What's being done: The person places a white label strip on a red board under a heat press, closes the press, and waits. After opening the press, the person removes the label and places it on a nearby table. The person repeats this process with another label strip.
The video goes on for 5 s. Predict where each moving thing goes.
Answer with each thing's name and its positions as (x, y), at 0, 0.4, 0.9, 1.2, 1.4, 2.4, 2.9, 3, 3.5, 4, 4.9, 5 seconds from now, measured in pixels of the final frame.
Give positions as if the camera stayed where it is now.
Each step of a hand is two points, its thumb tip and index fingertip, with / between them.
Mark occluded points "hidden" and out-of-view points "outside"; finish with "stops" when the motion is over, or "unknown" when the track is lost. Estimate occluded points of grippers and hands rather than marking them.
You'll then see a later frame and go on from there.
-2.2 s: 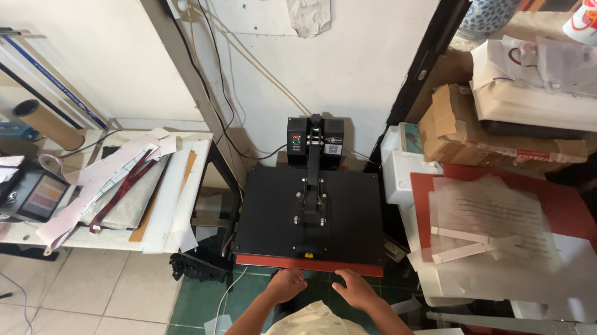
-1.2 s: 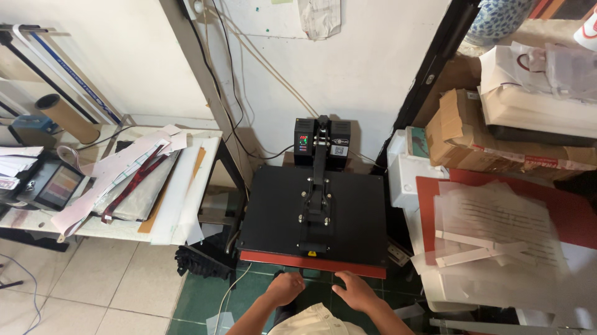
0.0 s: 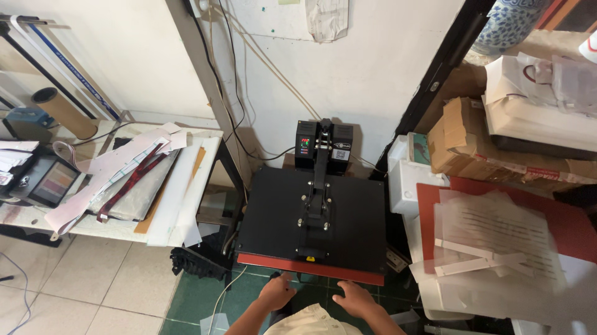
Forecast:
left hand: (296, 290)/(292, 277) (299, 290)/(296, 275) (302, 292)/(299, 278) (302, 294)/(298, 279) (305, 291)/(301, 276) (299, 258)/(314, 228) unknown
right hand: (334, 297)/(340, 284) (333, 298)/(340, 285) (333, 301)/(339, 286) (332, 302)/(337, 287) (332, 302)/(338, 285) (327, 272)/(335, 259) (318, 277)/(327, 266) (318, 278)/(328, 266) (304, 279)/(315, 266) (330, 242)/(299, 244) (309, 247)/(301, 244) (324, 236)/(293, 248)

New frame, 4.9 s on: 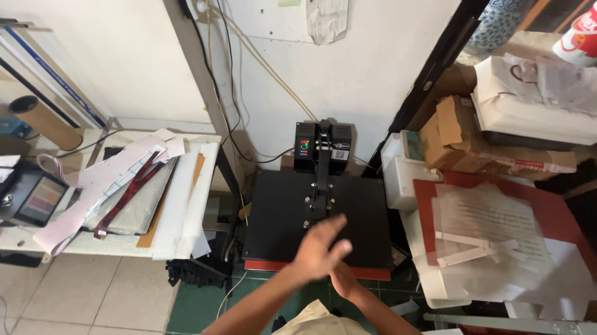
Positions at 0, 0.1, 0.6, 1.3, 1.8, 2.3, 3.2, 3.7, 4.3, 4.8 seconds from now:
black heat press lid with lever: (318, 216) (318, 216) (318, 216) (317, 219) (319, 216) (323, 207) (324, 196) stops
red heat press board: (317, 270) (317, 270) (317, 270) (317, 270) (317, 270) (317, 270) (317, 270) (316, 247) (317, 268) (318, 272)
left hand: (345, 249)/(341, 222) (348, 278)/(347, 248) (331, 276)/(327, 251) (328, 261)/(325, 263) (332, 258)/(329, 262) (349, 201)/(346, 186) (330, 271)/(329, 269) (326, 292)/(324, 280) outside/(325, 327) (309, 286)/(303, 285)
right hand: (326, 249)/(313, 247) (339, 238)/(308, 251) (335, 248)/(334, 256) (337, 238)/(320, 242) (340, 231)/(324, 235) (354, 204)/(350, 197) (342, 271)/(343, 261) (334, 308)/(339, 297) outside/(350, 326) outside

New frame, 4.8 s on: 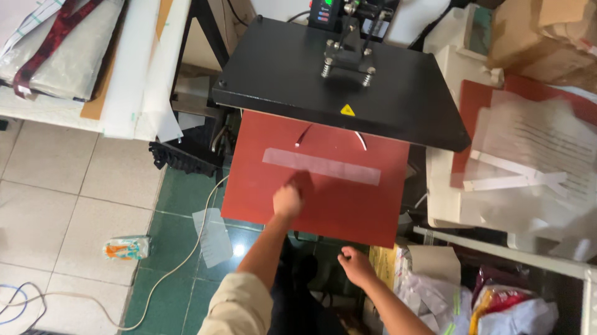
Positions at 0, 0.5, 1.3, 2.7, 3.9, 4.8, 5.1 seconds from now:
dark red patterned strap with white back: (329, 128) (332, 131) (296, 179) hidden (45, 31) (55, 31) (50, 33)
left hand: (304, 188)/(298, 186) (297, 139)/(297, 136) (261, 202)/(258, 208) outside (87, 17)/(91, 11) (91, 5)/(101, 0) (68, 12)/outside
right hand: (333, 250)/(339, 242) (334, 238)/(339, 232) (326, 232)/(328, 232) (97, 79)/(109, 85) (170, 148)/(185, 148) (201, 150)/(216, 153) (219, 160)/(233, 161)

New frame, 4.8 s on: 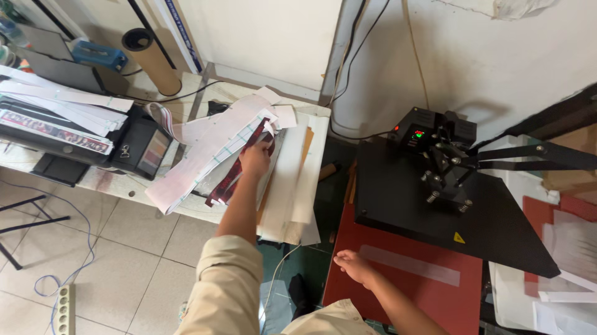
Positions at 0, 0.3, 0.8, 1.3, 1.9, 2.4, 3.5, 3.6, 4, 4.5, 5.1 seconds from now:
translucent white label strip: (409, 265) (409, 265) (409, 265) (409, 265) (409, 265) (409, 265) (409, 265) (409, 265) (409, 265) (408, 267) (507, 286)
left hand: (268, 147)/(272, 142) (251, 150)/(247, 139) (272, 151)/(263, 131) (262, 150)/(267, 147) (274, 161)/(267, 155) (275, 149)/(270, 138) (385, 299)/(385, 299) (387, 299)/(386, 297) (385, 297)/(383, 294) (394, 303)/(393, 300) (391, 320)/(388, 318)
right hand: (330, 255)/(333, 253) (341, 263)/(343, 260) (351, 279)/(355, 279) (355, 286)/(358, 287) (354, 284)/(357, 284) (354, 284)/(355, 286) (451, 312)/(448, 315) (454, 305)/(451, 307) (450, 282)/(450, 284) (445, 275)/(443, 282) (544, 282)/(536, 283)

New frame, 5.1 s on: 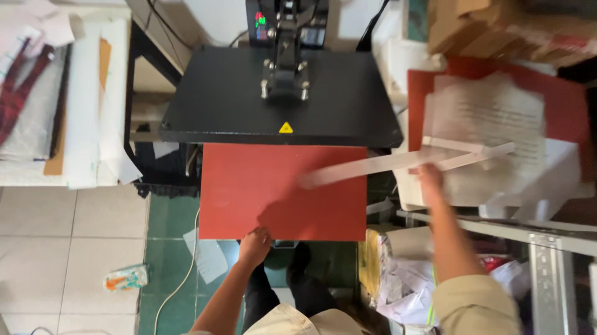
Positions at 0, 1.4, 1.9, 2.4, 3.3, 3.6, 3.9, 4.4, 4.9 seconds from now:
white label strip with slanted end: (114, 96) (114, 96) (120, 104) (135, 130) (297, 178) (327, 178) (335, 176) (345, 178) (375, 201)
left hand: (273, 233)/(272, 232) (187, 258)/(185, 251) (124, 168)/(128, 163) (144, 200)/(147, 197) (178, 197)/(179, 195) (222, 176)/(221, 171) (226, 177)/(228, 172) (226, 189)/(229, 179) (279, 218)/(280, 206)
right hand: (417, 153)/(412, 157) (232, 214)/(233, 205) (186, 252)/(190, 240) (194, 239)/(192, 240) (360, 193)/(357, 179) (415, 210)/(417, 198) (428, 203)/(435, 190) (434, 192)/(438, 183) (420, 207)/(421, 203)

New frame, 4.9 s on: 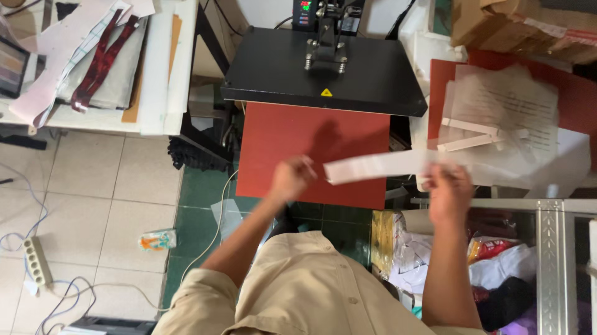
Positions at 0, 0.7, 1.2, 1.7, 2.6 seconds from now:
white label strip with slanted end: (396, 164) (310, 152) (287, 151) (318, 150) (313, 146)
left hand: (311, 174)/(312, 165) (277, 155)/(274, 146) (259, 156)/(257, 148) (274, 143)/(278, 139) (297, 163)/(287, 141)
right hand: (437, 164)/(439, 161) (358, 152)/(355, 150) (368, 155)/(368, 153) (372, 155)/(372, 155) (335, 158)/(349, 145)

